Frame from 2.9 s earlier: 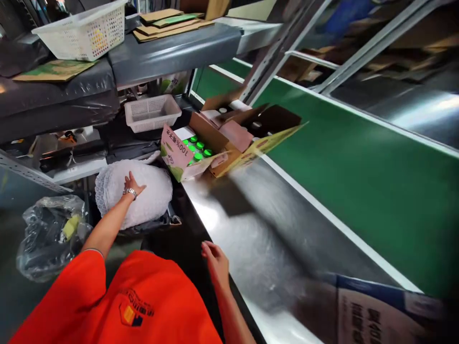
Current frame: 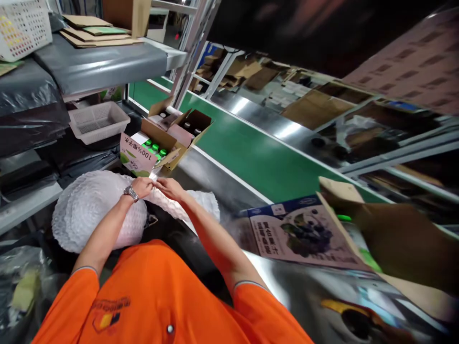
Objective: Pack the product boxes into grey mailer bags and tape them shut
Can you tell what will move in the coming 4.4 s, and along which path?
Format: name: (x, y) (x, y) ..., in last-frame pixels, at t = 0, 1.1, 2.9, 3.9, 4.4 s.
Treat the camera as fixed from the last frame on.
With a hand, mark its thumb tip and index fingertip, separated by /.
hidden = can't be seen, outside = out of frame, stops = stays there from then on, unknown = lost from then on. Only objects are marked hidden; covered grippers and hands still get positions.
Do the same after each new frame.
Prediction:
roll of bubble wrap: (97, 210) (98, 215) (103, 215) (168, 220) (168, 220)
sheet of bubble wrap: (188, 204) (173, 226) (312, 263) (316, 178) outside
left hand: (151, 185)/(152, 190) (133, 220)/(137, 216) (144, 184)/(145, 182) (305, 233)/(307, 219) outside
right hand: (155, 183)/(161, 190) (166, 188)/(172, 194) (423, 274)/(391, 280) unknown

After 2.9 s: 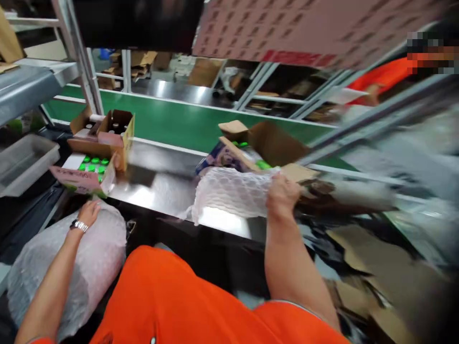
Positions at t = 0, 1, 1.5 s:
roll of bubble wrap: (68, 268) (126, 232) (126, 232)
sheet of bubble wrap: (233, 194) (194, 143) (319, 21)
left hand: (98, 207)/(100, 204) (210, 183)/(209, 170) (289, 95)/(279, 69)

